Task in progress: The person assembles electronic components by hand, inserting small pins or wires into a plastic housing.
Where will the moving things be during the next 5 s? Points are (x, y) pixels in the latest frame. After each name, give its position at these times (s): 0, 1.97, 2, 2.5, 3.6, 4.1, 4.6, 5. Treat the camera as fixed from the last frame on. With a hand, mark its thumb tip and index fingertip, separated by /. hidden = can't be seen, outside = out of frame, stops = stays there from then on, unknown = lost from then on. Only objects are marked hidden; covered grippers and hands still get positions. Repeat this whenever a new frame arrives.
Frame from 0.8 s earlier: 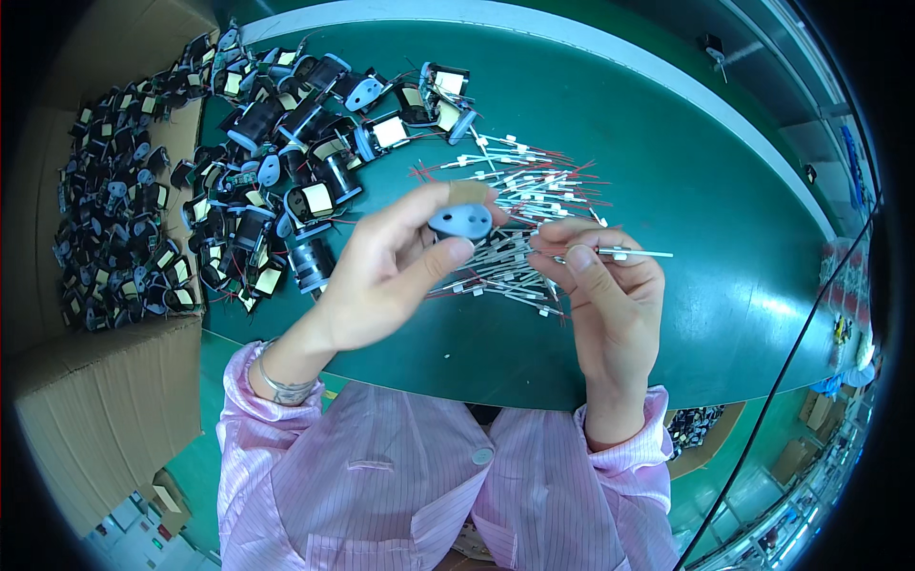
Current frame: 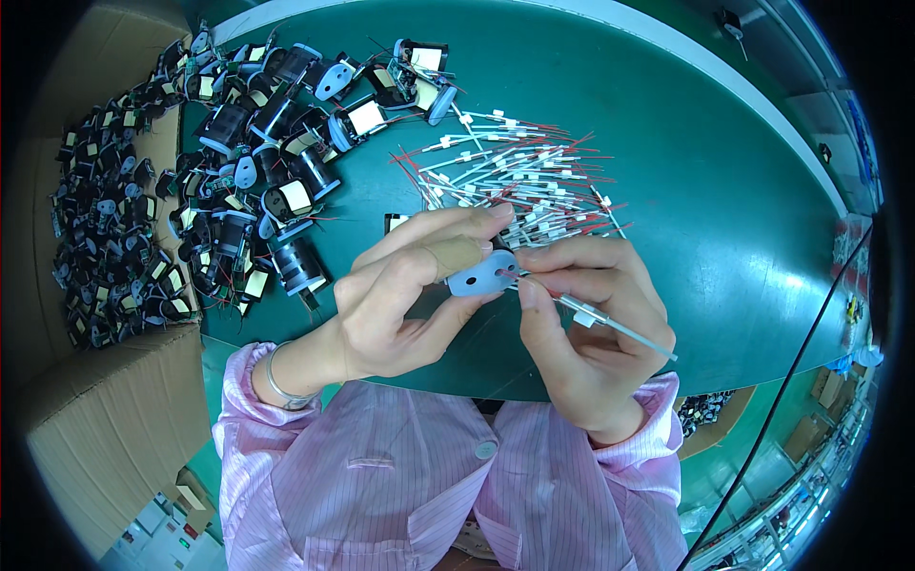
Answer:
white-sleeved red wire with small connector: (592, 315) (595, 316) (595, 316) (588, 327) (589, 325) (585, 326) (583, 329) (582, 335)
right hand: (520, 291)/(539, 278) (523, 307)/(539, 292) (523, 307)/(540, 292) (519, 305)/(538, 294) (521, 299)/(543, 289) (518, 302)/(541, 294) (519, 303)/(544, 299) (527, 301)/(543, 302)

